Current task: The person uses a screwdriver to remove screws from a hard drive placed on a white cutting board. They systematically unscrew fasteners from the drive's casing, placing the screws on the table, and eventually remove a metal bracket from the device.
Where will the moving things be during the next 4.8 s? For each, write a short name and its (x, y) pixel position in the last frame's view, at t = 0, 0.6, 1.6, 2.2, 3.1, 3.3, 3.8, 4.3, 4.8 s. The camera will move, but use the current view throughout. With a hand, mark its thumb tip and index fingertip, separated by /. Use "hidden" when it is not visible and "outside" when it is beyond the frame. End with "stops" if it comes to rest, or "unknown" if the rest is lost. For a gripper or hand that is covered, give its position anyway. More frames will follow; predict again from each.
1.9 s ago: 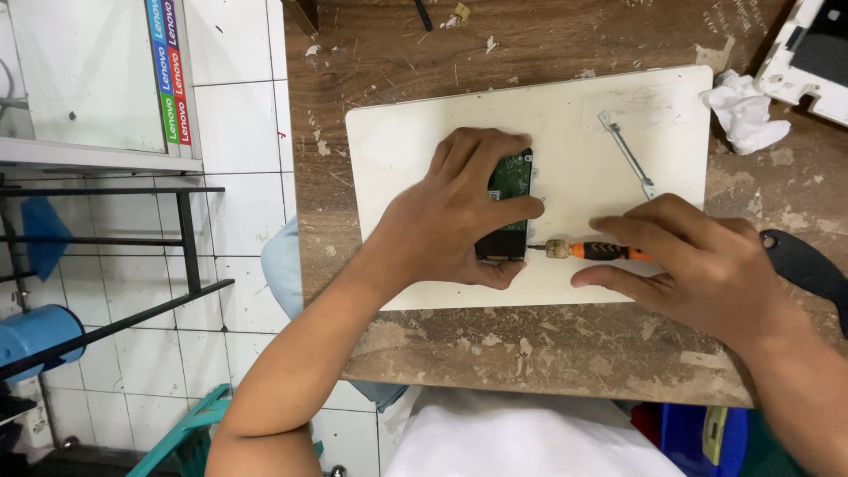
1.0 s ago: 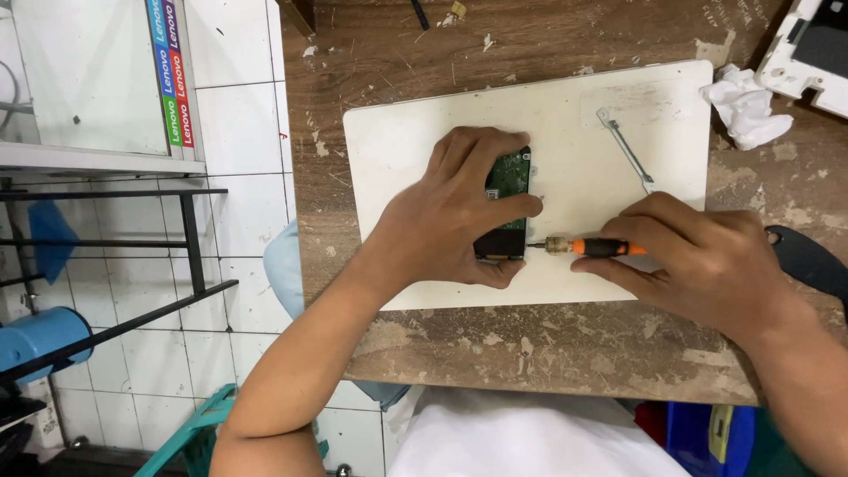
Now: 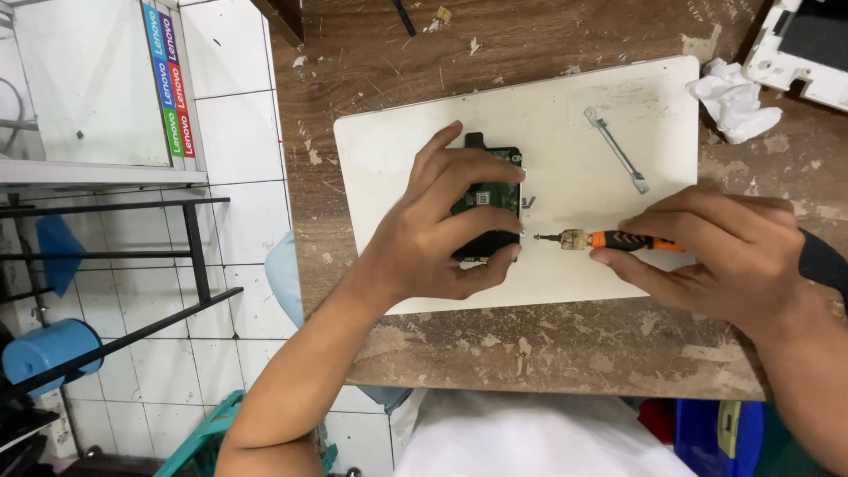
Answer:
black hard drive with green circuit board: (488, 199) (482, 200) (482, 200) (482, 200) (492, 211) (486, 210) (468, 230) stops
orange and black screwdriver: (615, 240) (612, 245) (616, 242) (628, 239) (621, 227) (623, 226) (623, 225) (635, 215) (639, 211)
thin metal bracket: hidden hidden (520, 204) (520, 204) (520, 204) (520, 204) (520, 208) (363, 59) (349, 64)
left hand: (522, 238)/(512, 231) (529, 234)/(523, 238) (287, 86)/(287, 91) (288, 84)/(290, 88) (528, 260)/(552, 159) (518, 266)/(545, 156) (525, 249)/(550, 152) (401, 92)/(327, 19) (406, 76)/outside
right hand: (602, 256)/(638, 228) (594, 263)/(632, 233) (604, 261)/(634, 228) (616, 264)/(647, 222) (609, 243)/(648, 216) (610, 243)/(650, 216) (610, 241)/(650, 217) (619, 229)/(653, 202) (617, 222)/(660, 201)

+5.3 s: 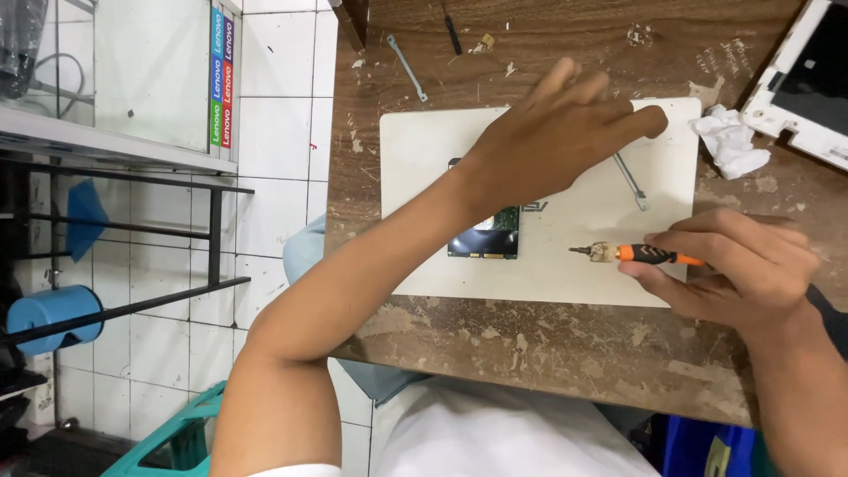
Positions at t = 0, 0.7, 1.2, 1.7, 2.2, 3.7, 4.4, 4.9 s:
black hard drive with green circuit board: (488, 223) (488, 223) (488, 223) (488, 223) (498, 204) (574, 180) (508, 124) (515, 126)
orange and black screwdriver: (640, 253) (634, 258) (635, 252) (636, 251) (636, 248) (802, 131) (768, 167) (768, 167)
thin metal bracket: (627, 174) (397, 14) (413, 32) (427, 38) (429, 46) stops
left hand: (581, 112)/(642, 130) (385, 32)/(372, 29) (403, 69)/(384, 32) (434, 56)/(406, 52) (483, 257)/(552, 152) (548, 270)/(552, 137) (447, 92)/(509, 74) (442, 94)/(507, 73)
right hand: (620, 267)/(660, 239) (615, 273)/(650, 246) (615, 269)/(653, 240) (616, 264)/(652, 237) (617, 263)/(658, 234) (799, 131)/(821, 120) (816, 216)/(826, 206) unknown

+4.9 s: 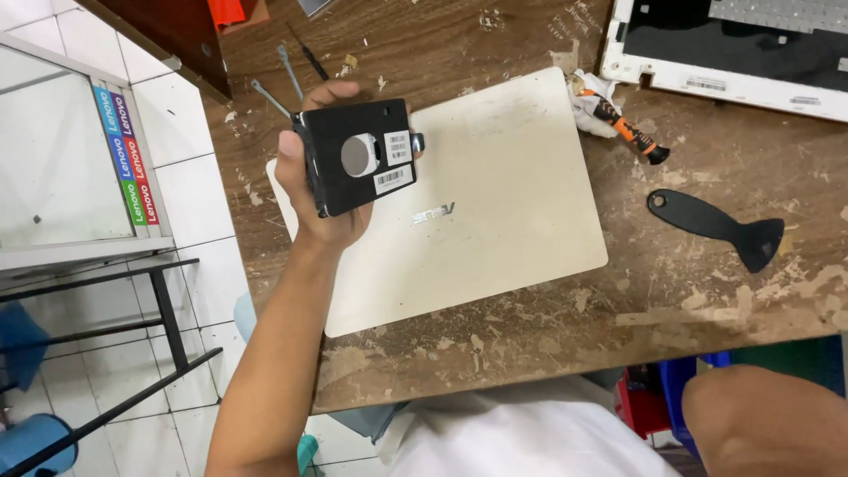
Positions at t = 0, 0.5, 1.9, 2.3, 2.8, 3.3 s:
black hard drive with green circuit board: (358, 155) (358, 151) (361, 156) (363, 157) (370, 151) (402, 184)
orange and black screwdriver: (623, 127) (623, 127) (623, 127) (612, 115) (701, 157) hidden
left hand: (287, 138)/(358, 94) (285, 136)/(352, 94) (291, 139)/(355, 99) (288, 126)/(367, 102) (249, 110)/(395, 94) (288, 134)/(442, 133)

